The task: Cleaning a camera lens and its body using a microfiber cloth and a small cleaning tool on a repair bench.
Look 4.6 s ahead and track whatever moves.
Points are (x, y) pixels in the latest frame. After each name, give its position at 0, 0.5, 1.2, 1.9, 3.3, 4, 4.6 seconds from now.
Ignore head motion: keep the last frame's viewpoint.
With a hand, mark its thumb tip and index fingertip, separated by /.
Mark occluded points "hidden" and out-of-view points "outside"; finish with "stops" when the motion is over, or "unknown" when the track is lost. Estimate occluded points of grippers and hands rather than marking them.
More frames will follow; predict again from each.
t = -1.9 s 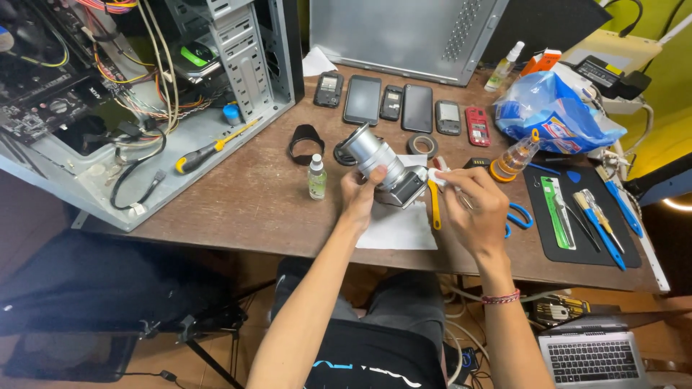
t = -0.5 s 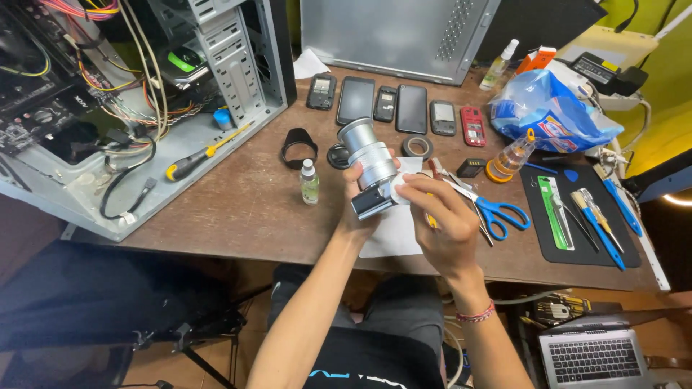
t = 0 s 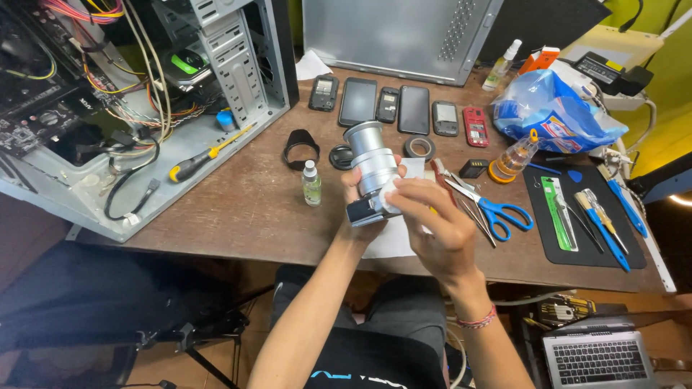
silver camera with zoom lens: (376, 178) (376, 178) (372, 186) (374, 189) (398, 187) stops
small white cleaning cloth: (389, 194) (390, 192) (408, 206) (434, 192) (449, 190) (435, 194) (438, 196)
left hand: (357, 166)/(399, 156) (353, 166)/(399, 154) (348, 170)/(396, 161) (349, 172)/(394, 164) (368, 166)/(415, 163) (370, 158)/(415, 158) (370, 165)/(415, 161)
right hand: (401, 194)/(384, 201) (405, 190)/(389, 194) (420, 207)/(402, 214) (452, 191)/(433, 199) (470, 191)/(442, 196) (453, 195)/(429, 207) (455, 198)/(430, 209)

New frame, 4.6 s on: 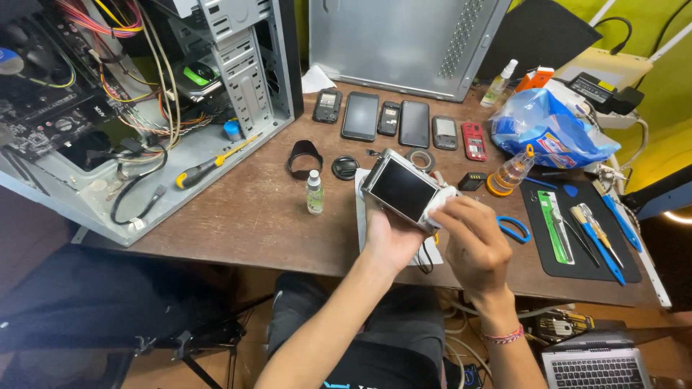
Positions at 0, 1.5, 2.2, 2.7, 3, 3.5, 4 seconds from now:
small white cleaning cloth: (439, 204) (413, 182) (399, 190) (398, 189) (399, 201) (407, 214) (415, 198)
right hand: (455, 207)/(431, 217) (430, 187)/(413, 184) (407, 198)/(386, 201) (405, 196)/(384, 200) (403, 213)/(394, 215) (421, 217)/(402, 227) (429, 205)/(406, 212)

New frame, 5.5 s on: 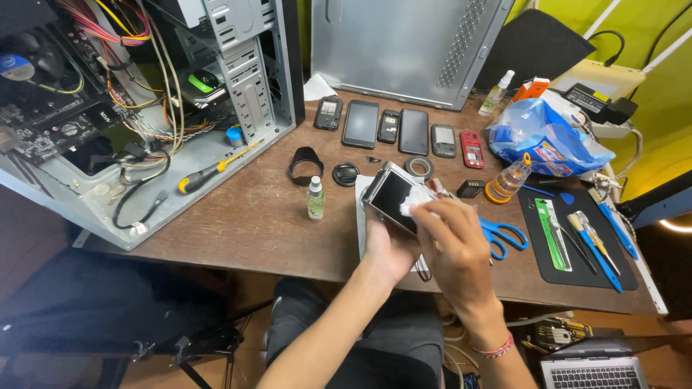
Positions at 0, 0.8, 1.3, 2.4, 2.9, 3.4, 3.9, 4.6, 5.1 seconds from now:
small white cleaning cloth: (415, 201) (406, 179) (414, 187) (389, 197) (403, 176) (410, 170) (422, 192) (415, 215) (408, 207)
left hand: (374, 188)/(416, 187) (377, 183)/(421, 193) (383, 176)/(423, 184) (340, 206)/(375, 210) (331, 209)/(366, 213) (330, 210)/(365, 213) (330, 210)/(366, 212) (366, 193)/(409, 196) (366, 192)/(410, 193)
right hand: (424, 212)/(412, 213) (418, 191)/(408, 194) (424, 197)/(416, 199) (399, 207)/(389, 211) (410, 189)/(401, 191) (418, 184)/(411, 177) (427, 205)/(421, 200) (427, 226)/(418, 229) (417, 218)/(409, 220)

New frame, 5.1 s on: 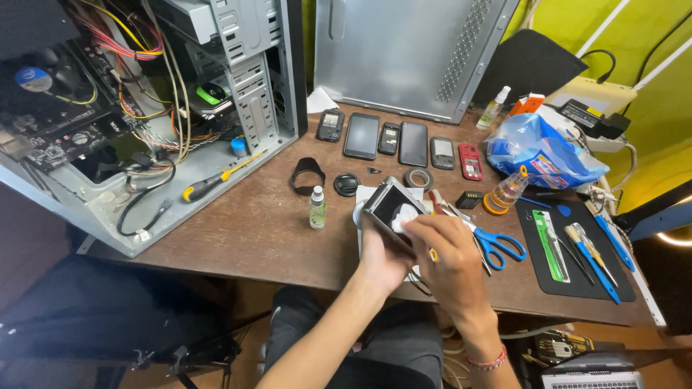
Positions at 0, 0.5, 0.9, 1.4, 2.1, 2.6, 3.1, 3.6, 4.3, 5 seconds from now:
silver camera with zoom lens: (394, 215) (394, 214) (408, 215) (405, 204) (385, 201) (391, 207) stops
small white cleaning cloth: (404, 218) (417, 223) (443, 198) (451, 199) (453, 217) (428, 202) (408, 240) (411, 227) (454, 241) (429, 261)
left hand: (363, 202)/(407, 204) (362, 203)/(402, 206) (380, 181)/(422, 193) (395, 182)/(404, 200) (386, 172)/(380, 193) (407, 182)/(384, 192) (406, 191)/(377, 202) (404, 190)/(369, 206) (396, 192)/(388, 196) (395, 193)/(384, 190)
right hand: (414, 229)/(405, 230) (424, 238)/(420, 230) (455, 207)/(453, 201) (453, 211)/(449, 203) (465, 222)/(464, 215) (434, 206)/(426, 188) (430, 225)/(410, 237) (435, 219)/(411, 230) (440, 248)/(408, 229) (440, 267)/(410, 236)

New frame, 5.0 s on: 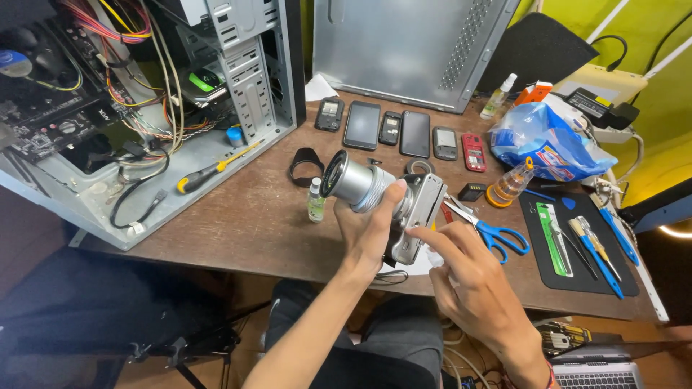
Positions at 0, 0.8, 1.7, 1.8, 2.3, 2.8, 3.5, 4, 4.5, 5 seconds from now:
silver camera with zoom lens: (391, 202) (394, 206) (393, 215) (392, 213) (393, 214) (393, 220) (393, 214) (392, 218) (394, 214) (396, 214)
small white cleaning cloth: (435, 257) (435, 212) (430, 211) (455, 207) (409, 231) (429, 210) (409, 248) (433, 203) (413, 258) (427, 251)
left hand: (400, 186)/(387, 182) (405, 187)/(390, 187) (410, 195)/(377, 202) (407, 194)/(374, 201) (410, 191)/(375, 199) (411, 195)/(376, 207) (408, 191)/(372, 205) (410, 192)/(373, 204) (412, 189)/(377, 205) (412, 191)/(381, 206)
right hand: (446, 264)/(414, 232) (463, 206)/(433, 205) (453, 202)/(426, 210) (468, 197)/(445, 206) (437, 224)/(414, 227) (451, 212)/(427, 205) (433, 229)/(414, 243) (456, 200)/(436, 200) (425, 237)/(416, 253) (437, 235)/(428, 248)

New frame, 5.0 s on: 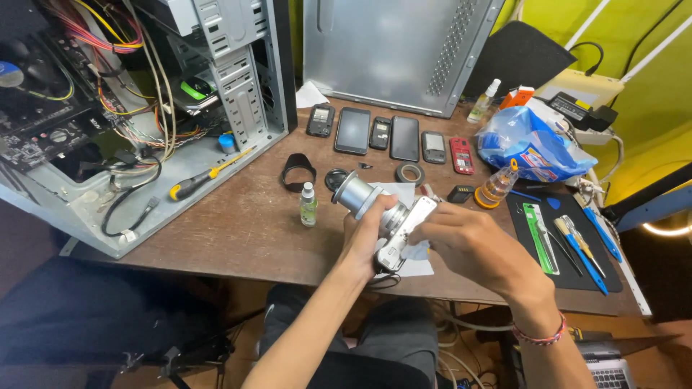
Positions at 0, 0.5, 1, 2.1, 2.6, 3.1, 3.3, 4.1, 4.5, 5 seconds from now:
small white cleaning cloth: (416, 251) (412, 254) (422, 233) (436, 214) (440, 203) (408, 243) (396, 259) (455, 222) (439, 233) (438, 235)
left hand: (401, 193)/(373, 208) (400, 194)/(378, 209) (399, 195)/(369, 211) (401, 197)/(365, 214) (398, 198)/(364, 214) (390, 203)/(373, 207) (388, 202)/(360, 211) (409, 202)/(388, 205) (410, 209)/(387, 210) (418, 217)/(394, 211)
right hand: (426, 234)/(417, 247) (429, 242)/(413, 250) (441, 233)/(428, 232) (444, 223)/(437, 210) (447, 213)/(443, 200) (414, 253)/(414, 241) (406, 271)/(400, 259) (453, 220)/(452, 199) (430, 246)/(425, 223) (428, 241)/(422, 226)

